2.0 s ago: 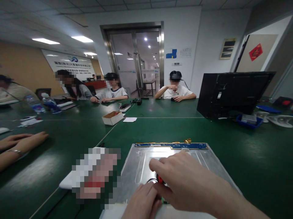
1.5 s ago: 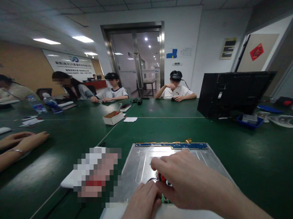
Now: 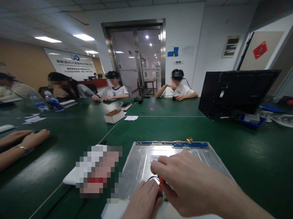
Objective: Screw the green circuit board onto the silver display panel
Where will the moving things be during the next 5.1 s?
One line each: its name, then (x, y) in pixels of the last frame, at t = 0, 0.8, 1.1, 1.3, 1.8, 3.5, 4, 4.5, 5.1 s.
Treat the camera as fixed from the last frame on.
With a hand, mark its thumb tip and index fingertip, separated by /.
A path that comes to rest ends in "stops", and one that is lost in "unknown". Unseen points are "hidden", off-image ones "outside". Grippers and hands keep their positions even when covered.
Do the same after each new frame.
left hand: (160, 196)/(162, 195) (160, 196)/(165, 189) (161, 196)/(164, 192) (160, 195)/(164, 191) (160, 195)/(165, 190) (158, 197)/(165, 189) unknown
right hand: (166, 191)/(162, 185) (157, 183)/(160, 182) (162, 190)/(161, 183) (164, 189)/(162, 183) (164, 188)/(161, 184) (158, 181)/(160, 179) (156, 183)/(159, 179) (161, 184)/(159, 181) (164, 186)/(161, 184)

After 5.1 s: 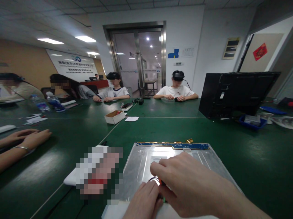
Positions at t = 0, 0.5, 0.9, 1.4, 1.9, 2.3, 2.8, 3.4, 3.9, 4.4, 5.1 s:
orange and black screwdriver: (160, 181) (163, 182) (164, 180) (169, 176) (183, 144) (198, 146) (203, 150) stops
small metal screw: hidden (162, 160) (162, 160) (162, 160) (162, 160) (162, 160) (164, 160) (183, 162) hidden hidden hidden
left hand: (160, 198)/(164, 193) (160, 199)/(164, 194) (158, 202)/(165, 193) (158, 206)/(162, 200) (155, 192)/(155, 193) (153, 165)/(155, 166) (160, 161)/(162, 163) (180, 163)/(181, 165) (184, 164)/(189, 167) (193, 172)/(194, 171) (186, 166)/(188, 168)
right hand: (164, 188)/(161, 186) (163, 189)/(163, 185) (160, 186)/(162, 181) (165, 181)/(166, 177) (179, 149)/(179, 146) (197, 145)/(200, 148) (200, 149)/(201, 151) (200, 150)/(201, 151) (202, 147)/(203, 149) (200, 149)/(202, 150) (200, 149)/(202, 150)

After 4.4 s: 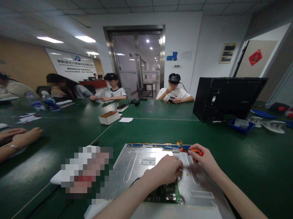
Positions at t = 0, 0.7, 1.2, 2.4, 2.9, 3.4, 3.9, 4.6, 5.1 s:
orange and black screwdriver: (189, 151) (189, 152) (189, 153) (186, 142) (190, 145) (183, 155) stops
left hand: (180, 173)/(181, 173) (173, 168)/(175, 170) (176, 175)/(177, 175) (174, 176)/(178, 177) (177, 178)/(178, 177) (173, 177)/(178, 179) stops
right hand: (187, 151)/(190, 152) (186, 151)/(189, 152) (186, 152)/(189, 153) (185, 140)/(190, 141) (191, 136)/(195, 135) (180, 155)/(183, 145) (182, 154)/(181, 143) (179, 155)/(179, 144) (179, 154)/(180, 143)

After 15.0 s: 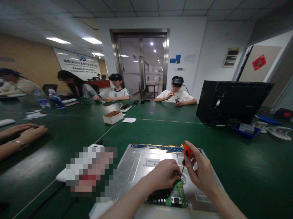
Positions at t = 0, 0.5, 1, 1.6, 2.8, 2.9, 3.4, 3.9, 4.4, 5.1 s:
right hand: (187, 156)/(184, 143) (185, 157)/(184, 146) (184, 157)/(184, 148) (188, 158)/(185, 146) (189, 156)/(184, 144) (190, 156)/(184, 144) (185, 156)/(185, 147) (189, 157)/(185, 144) (184, 157)/(185, 149) (185, 157)/(185, 147)

